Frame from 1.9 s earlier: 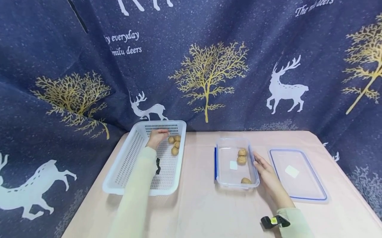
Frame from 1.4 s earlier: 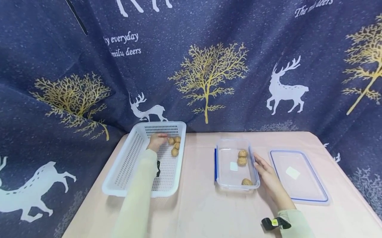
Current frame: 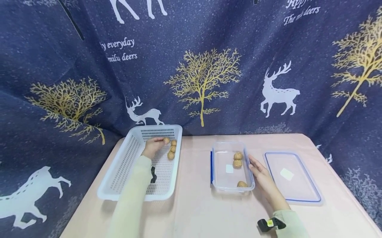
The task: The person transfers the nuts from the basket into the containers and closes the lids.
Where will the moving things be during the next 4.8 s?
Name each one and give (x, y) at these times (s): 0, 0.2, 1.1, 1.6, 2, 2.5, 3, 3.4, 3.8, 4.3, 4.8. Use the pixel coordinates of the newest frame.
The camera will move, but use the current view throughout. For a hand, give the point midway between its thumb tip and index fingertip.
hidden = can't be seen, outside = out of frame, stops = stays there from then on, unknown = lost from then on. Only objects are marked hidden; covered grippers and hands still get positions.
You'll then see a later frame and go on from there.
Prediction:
brown walnut: (167, 140) (168, 138) (179, 121) (195, 116) (212, 118) (225, 133) (235, 153) (240, 162) (242, 168) (242, 175) (242, 177)
left hand: (164, 141) (164, 138) (176, 121) (193, 116) (209, 118) (223, 134) (234, 152) (239, 162) (241, 169) (241, 172) (240, 158)

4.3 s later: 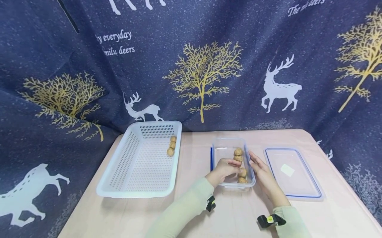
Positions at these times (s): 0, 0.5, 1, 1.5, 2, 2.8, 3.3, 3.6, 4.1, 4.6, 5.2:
left hand: (241, 169) (241, 155) (230, 131) (201, 111) (174, 113) (165, 133) (167, 140) (170, 142) (170, 144) (169, 143) (166, 137)

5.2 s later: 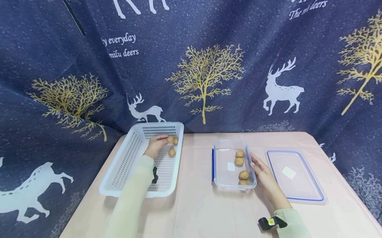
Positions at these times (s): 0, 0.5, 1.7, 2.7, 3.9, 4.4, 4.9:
brown walnut: (171, 139) (171, 132) (203, 114) (228, 131) (240, 157) (244, 163) (244, 165)
left hand: (168, 138) (168, 131) (200, 112) (225, 130) (240, 155) (242, 161) (243, 161)

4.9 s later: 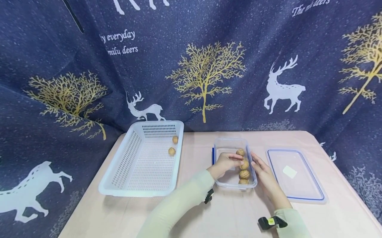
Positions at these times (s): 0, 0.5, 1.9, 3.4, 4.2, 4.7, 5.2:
left hand: (243, 161) (242, 154) (190, 111) (167, 139) (169, 147) stops

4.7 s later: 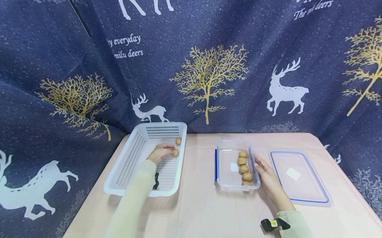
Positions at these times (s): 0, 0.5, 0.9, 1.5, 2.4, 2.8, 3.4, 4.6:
brown walnut: (175, 153) (176, 153) (176, 153) (177, 150) (175, 153) (176, 154) (176, 154) (174, 136)
left hand: (173, 149) (175, 149) (175, 151) (175, 148) (174, 150) (175, 151) (175, 152) (172, 135)

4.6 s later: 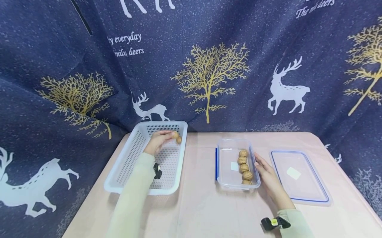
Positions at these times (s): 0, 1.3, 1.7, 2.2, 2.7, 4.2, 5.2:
brown walnut: (175, 135) (211, 121) (221, 129) (229, 139) (237, 147) (234, 155) (234, 155)
left hand: (173, 133) (209, 119) (219, 127) (227, 137) (235, 145) (234, 136) (196, 108)

